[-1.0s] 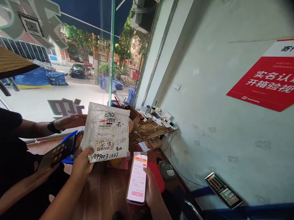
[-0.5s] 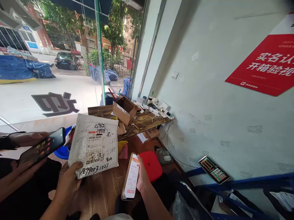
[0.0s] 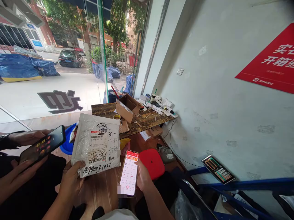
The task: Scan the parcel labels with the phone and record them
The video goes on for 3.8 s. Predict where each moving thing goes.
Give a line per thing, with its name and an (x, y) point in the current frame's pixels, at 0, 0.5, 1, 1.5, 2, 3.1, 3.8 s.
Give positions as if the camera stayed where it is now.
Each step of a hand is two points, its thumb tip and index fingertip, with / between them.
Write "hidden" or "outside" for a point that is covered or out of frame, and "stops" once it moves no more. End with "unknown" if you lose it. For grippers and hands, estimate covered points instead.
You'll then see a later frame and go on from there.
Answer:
white padded mailer with handwriting: (98, 144) (98, 145) (100, 144) (96, 149) (95, 152) stops
smartphone with red and white scanning app: (129, 174) (129, 174) (131, 180) (127, 176) (123, 177) (118, 179) (119, 178)
left hand: (86, 163)/(82, 155) (85, 163)/(82, 153) (86, 164)/(83, 154) (84, 169)/(80, 161) (82, 173)/(79, 161) (79, 174)/(74, 164) (79, 173)/(76, 163)
right hand: (134, 161)/(129, 161) (129, 168)/(129, 161) (135, 168)/(130, 166) (128, 167)/(128, 162) (127, 174)/(125, 164) (124, 182)/(119, 164) (122, 181)/(122, 157)

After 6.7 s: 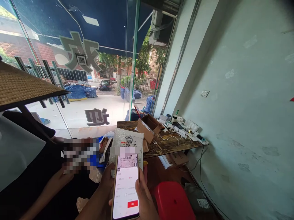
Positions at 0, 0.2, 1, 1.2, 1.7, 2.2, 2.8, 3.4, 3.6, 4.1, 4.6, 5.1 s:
white padded mailer with handwriting: hidden hidden (128, 161) (123, 158) (125, 147) (124, 142) stops
smartphone with red and white scanning app: (126, 187) (126, 188) (132, 184) (132, 175) (126, 157) (129, 149) (126, 151) stops
right hand: (137, 180)/(137, 166) (138, 181)/(136, 166) (141, 178)/(134, 171) (139, 171)/(132, 168) (130, 151)/(126, 154) (131, 147)/(128, 147) (127, 154)/(125, 151) stops

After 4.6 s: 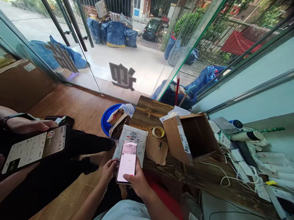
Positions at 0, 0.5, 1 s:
left hand: (118, 161)/(118, 161) (119, 156)/(117, 153) (128, 143)/(127, 142)
right hand: (124, 177)/(131, 153) (123, 175)/(128, 155) (134, 156)/(131, 153)

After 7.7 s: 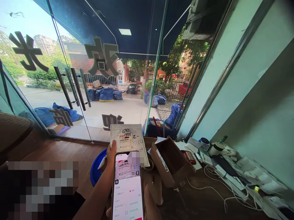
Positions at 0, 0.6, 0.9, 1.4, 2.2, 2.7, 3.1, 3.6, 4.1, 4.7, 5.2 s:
white padded mailer with handwriting: hidden (127, 144) (127, 145) (128, 150) (127, 170) stops
smartphone with red and white scanning app: (128, 188) (127, 191) (126, 191) (124, 191) (123, 206) (123, 194) (123, 195) (121, 192) (125, 190) (129, 187) (130, 187)
right hand: (132, 184)/(120, 181) (147, 183)/(115, 188) (146, 184)/(117, 184) (144, 181)/(114, 184) (129, 192)/(127, 196) (129, 182)/(126, 188) (129, 183)/(125, 187) (127, 184)/(125, 185) (124, 201)/(127, 182) (128, 200)/(132, 179) (129, 201)/(133, 180)

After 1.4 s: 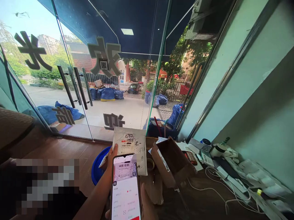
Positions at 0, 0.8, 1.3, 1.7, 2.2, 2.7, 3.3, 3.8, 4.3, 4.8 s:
white padded mailer with handwriting: (130, 149) (127, 169) stops
smartphone with red and white scanning app: (125, 189) (124, 205) (123, 193) (123, 193) (122, 190) (126, 188) (129, 186) (131, 186) (131, 189) (131, 191)
left hand: (117, 142)/(119, 141) (114, 199)/(109, 195) (112, 209)/(110, 205) (112, 208)/(111, 203) (112, 206)/(111, 202) (113, 200)/(113, 197) (118, 185)/(119, 183) (125, 171)/(128, 177) (126, 168)/(126, 180) (125, 169)/(127, 182)
right hand: (146, 180)/(116, 182) (129, 191)/(127, 194) (130, 181)/(126, 186) (130, 182)/(126, 185) (127, 183)/(125, 183) (125, 199)/(128, 180) (129, 199)/(133, 178) (130, 199)/(133, 179) (130, 198)/(132, 183) (135, 184)/(133, 184)

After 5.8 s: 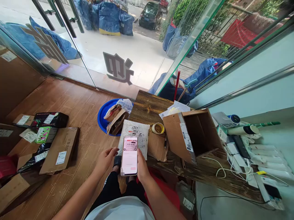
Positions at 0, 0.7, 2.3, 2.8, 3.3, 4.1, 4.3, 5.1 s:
smartphone with red and white scanning app: (130, 156) (129, 156) (129, 155) (130, 157) (134, 162) (142, 163) stops
left hand: (117, 147)/(120, 151) (123, 140)/(125, 146) (124, 136)/(123, 137) (125, 136)/(124, 137) (132, 143)/(136, 149) (144, 146)/(142, 154) unknown
right hand: (138, 148)/(131, 147) (139, 149)/(131, 148) (137, 147)/(132, 145) (137, 151)/(133, 148) (142, 156)/(138, 153) (149, 158)/(144, 155) stops

